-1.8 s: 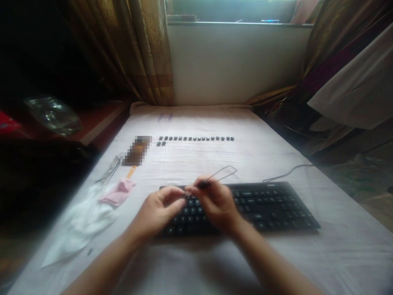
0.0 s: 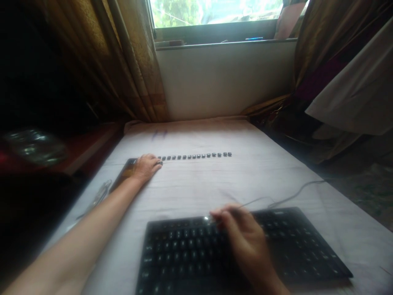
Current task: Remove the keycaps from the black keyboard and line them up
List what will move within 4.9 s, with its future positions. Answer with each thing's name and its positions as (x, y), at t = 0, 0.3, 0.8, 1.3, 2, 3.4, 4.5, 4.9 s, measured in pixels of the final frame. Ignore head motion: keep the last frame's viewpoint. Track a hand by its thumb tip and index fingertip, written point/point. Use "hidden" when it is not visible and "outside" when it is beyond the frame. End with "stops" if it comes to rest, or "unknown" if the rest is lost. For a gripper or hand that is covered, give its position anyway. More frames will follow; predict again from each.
wire keycap puller: (233, 211) (234, 211) (244, 214) (245, 214) (223, 211) (213, 242) (217, 238) (196, 246)
black keyboard: (236, 250) (236, 250) (238, 251) (259, 247) (251, 244) stops
left hand: (160, 165)/(160, 163) (158, 177)/(160, 174) (142, 242)/(150, 226) (164, 223)/(172, 214) (154, 212)/(160, 219) unknown
right hand: (222, 213)/(219, 213) (224, 208)/(218, 214) (228, 214)/(229, 210) (232, 215)/(233, 211) (211, 217)/(208, 215) (202, 230)/(197, 229) (207, 231)/(197, 226) (197, 230)/(191, 236)

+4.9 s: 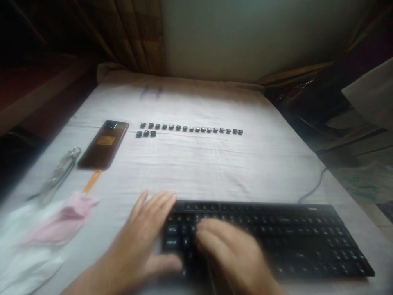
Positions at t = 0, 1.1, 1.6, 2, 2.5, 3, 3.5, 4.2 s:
wire keycap puller: (208, 261) (217, 203) (227, 241) (225, 239) (215, 250) (217, 243) (240, 254) (231, 228)
left hand: (179, 268)/(175, 199) (177, 257)/(176, 200) (178, 253)/(177, 199) (178, 251)/(177, 198) (178, 255)/(178, 200) (178, 259)/(178, 201) (180, 259)/(178, 200) (189, 221)/(198, 223)
right hand: (210, 238)/(198, 241) (205, 212)/(202, 214) (213, 231)/(208, 233) (212, 231)/(205, 230) (206, 233)/(198, 237) (209, 229)/(202, 236) (220, 240)/(211, 237) (239, 226)/(228, 222)

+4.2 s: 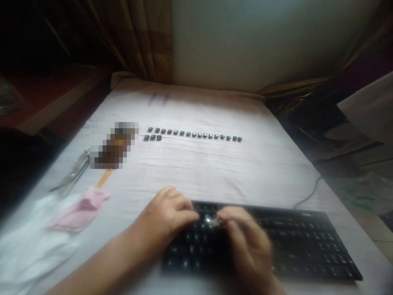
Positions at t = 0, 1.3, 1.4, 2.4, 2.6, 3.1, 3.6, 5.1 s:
wire keycap puller: (225, 223) (237, 221) (235, 220) (233, 220) (236, 217) (242, 212) (241, 225) (235, 227)
black keycap: (202, 218) (174, 153) (173, 152) (162, 137) stops
left hand: (189, 217)/(197, 219) (174, 158)/(172, 151) (174, 157)/(173, 154) (164, 140)/(164, 138) (164, 140)/(164, 138) (171, 177)/(174, 174) (174, 200)/(175, 200) (175, 200)/(177, 200)
right hand: (232, 222)/(222, 218) (246, 217)/(234, 213) (244, 218)/(234, 214) (241, 218)/(235, 211) (243, 214)/(238, 210) (235, 214)/(236, 208) (225, 223)/(224, 218) (218, 221)/(216, 222)

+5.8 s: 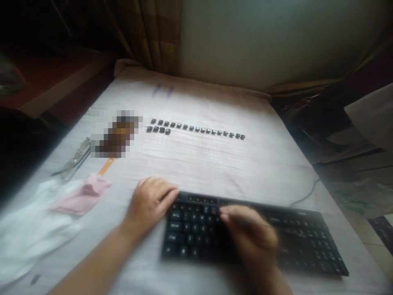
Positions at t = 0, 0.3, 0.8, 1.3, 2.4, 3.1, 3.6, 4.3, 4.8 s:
wire keycap puller: (241, 220) (236, 218) (230, 202) (225, 211) (250, 203) (249, 211) (262, 209) (258, 210) (255, 210)
black keycap: hidden hidden hidden hidden (220, 209) (221, 211) (192, 187) (174, 155) (174, 131)
left hand: (176, 191)/(177, 191) (176, 191)/(177, 192) (176, 191)/(177, 191) (176, 191)/(177, 192) (176, 191)/(176, 191) (214, 215)/(213, 210) (191, 189)/(192, 179) (172, 159)/(173, 152) (171, 136)/(173, 134)
right hand: (225, 215)/(225, 215) (219, 212)/(217, 212) (215, 205)/(215, 206) (214, 207)/(210, 211) (230, 204)/(228, 209) (231, 210)/(225, 212) (242, 204)/(239, 206) (237, 205)/(234, 207) (238, 205)/(234, 206)

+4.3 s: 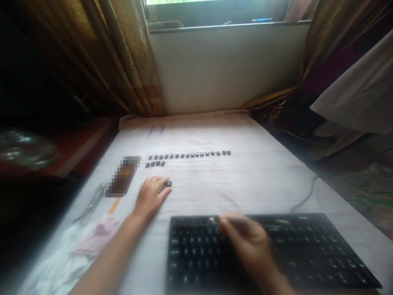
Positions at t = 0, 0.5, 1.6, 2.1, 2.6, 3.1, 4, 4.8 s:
wire keycap puller: (239, 221) (236, 221) (242, 211) (236, 213) (224, 223) (224, 222) (223, 227) (228, 224)
black keycap: (169, 184) (167, 164) stops
left hand: (169, 187)/(170, 181) (166, 167)/(167, 165) (165, 165)/(165, 160) (169, 209)/(170, 207) (172, 218)/(173, 218) (172, 218)/(173, 219) (172, 218)/(173, 220) (206, 242)/(204, 224)
right hand: (222, 220)/(219, 222) (222, 220)/(219, 221) (228, 214)/(226, 214) (223, 220)/(222, 222) (215, 225)/(211, 229) (214, 226)/(210, 229) (213, 227)/(209, 231) (217, 227)/(214, 231)

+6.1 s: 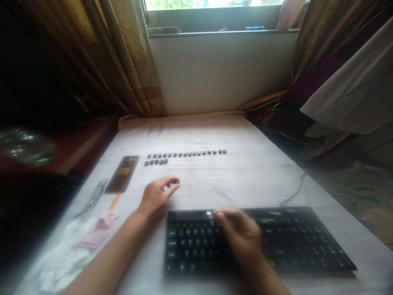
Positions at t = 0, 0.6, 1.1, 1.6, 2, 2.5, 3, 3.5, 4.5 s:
wire keycap puller: (233, 216) (235, 214) (234, 210) (234, 207) (241, 204) (234, 207) (225, 216) (221, 215) (238, 206)
black keycap: (177, 182) (170, 159) stops
left hand: (178, 185)/(178, 182) (171, 162)/(171, 160) (170, 163)/(171, 159) (169, 162)/(170, 160) (169, 163)/(170, 159) (173, 201)/(176, 201) (172, 210)/(173, 210) stops
right hand: (220, 215)/(217, 218) (222, 213)/(219, 215) (222, 212)/(222, 209) (224, 209)/(224, 207) (229, 204)/(227, 204) (225, 212)/(222, 210) (220, 218)/(215, 221) (215, 219)/(211, 224) (225, 212)/(222, 213)

